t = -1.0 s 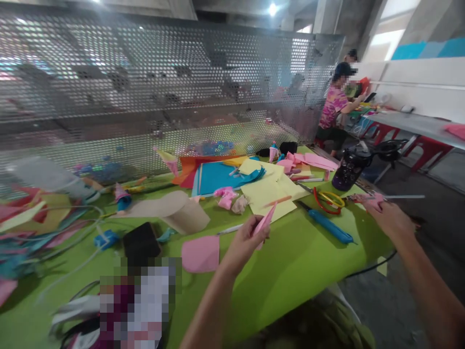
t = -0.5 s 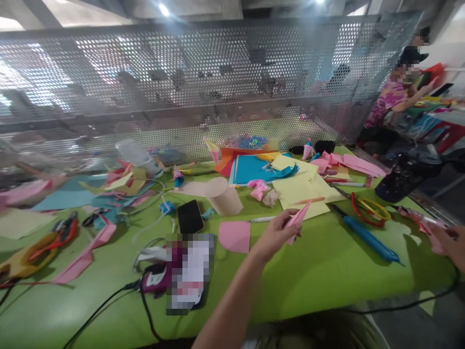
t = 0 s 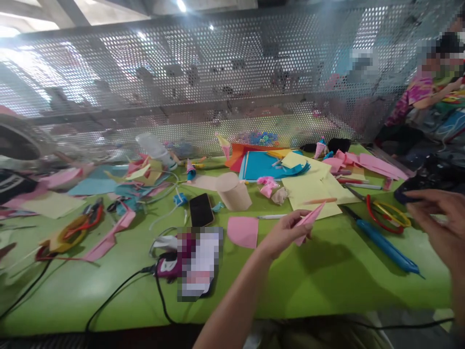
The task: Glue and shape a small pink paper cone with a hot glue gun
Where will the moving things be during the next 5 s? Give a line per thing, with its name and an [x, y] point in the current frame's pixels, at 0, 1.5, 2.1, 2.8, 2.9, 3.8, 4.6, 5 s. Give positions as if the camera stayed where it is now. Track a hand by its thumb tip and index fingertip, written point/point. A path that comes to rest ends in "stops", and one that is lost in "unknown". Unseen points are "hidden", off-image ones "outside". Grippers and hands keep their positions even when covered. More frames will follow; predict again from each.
small pink paper cone: [309, 223] [309, 236] stops
left hand: [315, 225]/[314, 217] [320, 233]/[321, 231] [321, 235]/[322, 233] [324, 238]/[322, 238] [324, 238]/[321, 239] [323, 237]/[324, 234] stops

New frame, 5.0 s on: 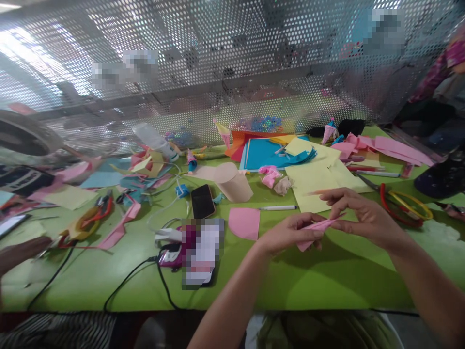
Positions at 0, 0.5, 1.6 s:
left hand: [329, 235]/[329, 228] [328, 237]/[324, 222] [325, 231]/[321, 222]
right hand: [330, 225]/[330, 220] [328, 224]/[325, 212] [324, 226]/[311, 219]

